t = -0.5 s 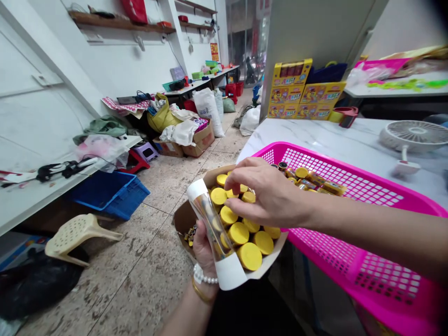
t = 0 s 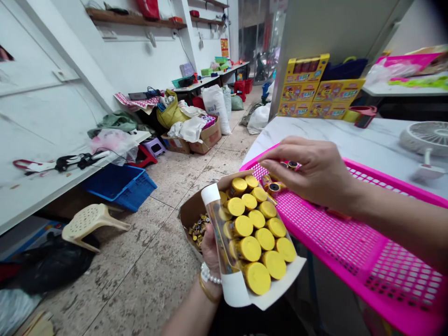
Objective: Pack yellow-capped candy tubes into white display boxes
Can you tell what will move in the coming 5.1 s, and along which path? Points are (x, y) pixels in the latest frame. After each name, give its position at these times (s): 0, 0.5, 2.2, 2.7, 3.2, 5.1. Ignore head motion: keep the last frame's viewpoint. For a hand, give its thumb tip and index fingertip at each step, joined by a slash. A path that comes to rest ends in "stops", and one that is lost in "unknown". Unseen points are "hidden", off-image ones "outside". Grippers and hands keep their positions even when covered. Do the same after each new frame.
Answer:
filled yellow and white display box: (249, 238) (248, 238) (255, 266) (251, 272) (233, 242) (350, 249)
pink plastic basket of candy tubes: (354, 224) (354, 224) (354, 224) (354, 224) (335, 203) (352, 153)
yellow-capped candy tube: hidden hidden (229, 212) (215, 223) (213, 199) hidden
left hand: (212, 222)/(228, 211) (213, 224)/(223, 210) (212, 244)/(244, 235) (209, 247)/(239, 233) (202, 236)/(229, 219) unknown
right hand: (263, 165)/(258, 171) (269, 206)/(263, 205) (233, 220)/(223, 202) (220, 232)/(209, 219) (362, 262)/(323, 228) (399, 268)/(424, 229)

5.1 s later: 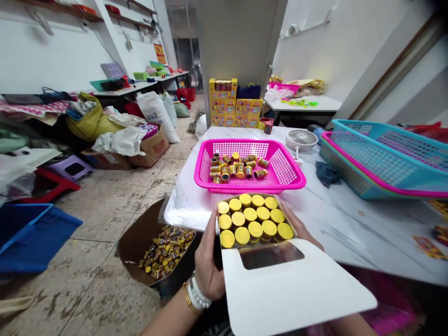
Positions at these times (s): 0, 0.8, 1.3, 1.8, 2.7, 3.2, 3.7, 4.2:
filled yellow and white display box: (255, 238) (252, 221) (256, 240) (255, 243) (257, 239) (267, 239) (267, 237) (265, 241)
right hand: (280, 241)/(285, 210) (274, 206)/(270, 196) (290, 241)/(301, 209) (274, 249)/(285, 216) (280, 247)/(286, 220) (279, 248)/(287, 223) (284, 238)/(283, 214) (291, 232)/(286, 224)

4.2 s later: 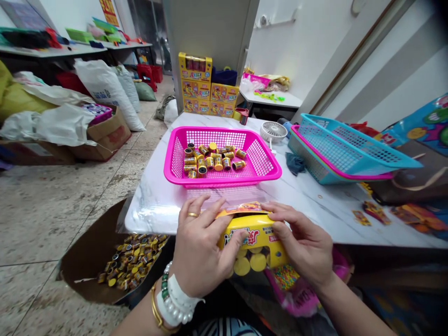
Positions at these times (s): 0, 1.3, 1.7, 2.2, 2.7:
filled yellow and white display box: (251, 241) (244, 238) (238, 226) (226, 235) (223, 92)
left hand: (242, 230)/(237, 214) (226, 224)/(228, 213) (210, 198)/(212, 189) (192, 194)/(192, 188) (197, 197)/(180, 190)
right hand: (275, 226)/(271, 219) (269, 218)/(266, 209) (261, 200)/(260, 202) (237, 259)/(231, 229) (222, 89)/(237, 88)

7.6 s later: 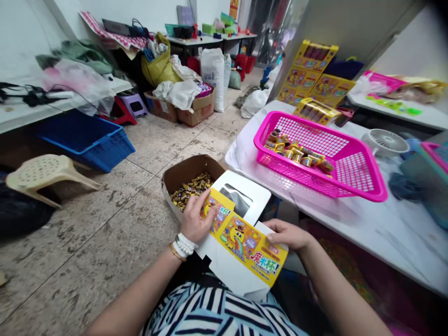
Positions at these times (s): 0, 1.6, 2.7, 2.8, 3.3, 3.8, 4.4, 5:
empty yellow and white display box: (238, 235) (237, 263) (244, 220) (243, 219) (235, 216) (237, 218) (228, 223) (228, 231)
left hand: (213, 206)/(209, 190) (238, 180)/(229, 192) unknown

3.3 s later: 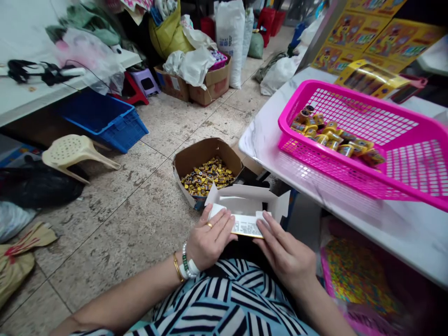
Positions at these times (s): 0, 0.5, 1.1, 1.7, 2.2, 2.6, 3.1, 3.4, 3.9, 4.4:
empty yellow and white display box: (245, 211) (247, 212) (237, 219) (236, 225) (238, 229) (239, 243) (242, 252) (241, 250) (243, 243) (243, 243)
left hand: (237, 236)/(237, 219) (242, 235)/(250, 222) (199, 228)/(202, 207) (226, 214)/(214, 184) (226, 218)/(225, 193) (225, 201)/(228, 202) (230, 210)/(233, 209) (226, 213)/(221, 198) (241, 254)/(241, 240) (240, 253)/(237, 244)
right hand: (263, 244)/(257, 225) (277, 209)/(279, 188) (258, 226)/(255, 196) (257, 230)/(251, 195) (252, 234)/(265, 192) (265, 235)/(246, 216) (247, 237)/(237, 213) (243, 247)/(237, 204) (245, 235)/(234, 207) (244, 238)/(234, 203)

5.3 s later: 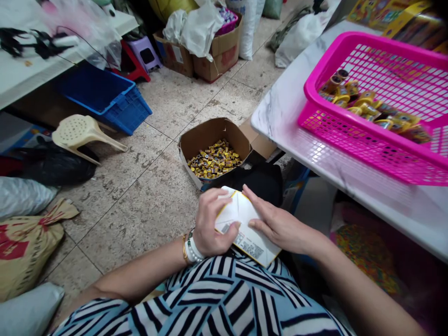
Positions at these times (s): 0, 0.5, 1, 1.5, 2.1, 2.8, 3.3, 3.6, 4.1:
empty yellow and white display box: (244, 224) (259, 242) (245, 204) (221, 154) (249, 220) (258, 199) (274, 177) (305, 175) (322, 129)
left hand: (238, 221)/(234, 200) (221, 247)/(222, 206) (163, 156)/(201, 163) (192, 134)/(196, 139) (220, 202)/(219, 193) (223, 187)/(256, 177) unknown
right hand: (247, 223)/(239, 189) (290, 213)/(272, 220) (260, 161)/(250, 163) (243, 138)/(241, 118) (283, 206)/(291, 172) (283, 179)/(276, 148) (310, 133)/(282, 116) (358, 111)/(291, 126) (437, 125)/(396, 98)

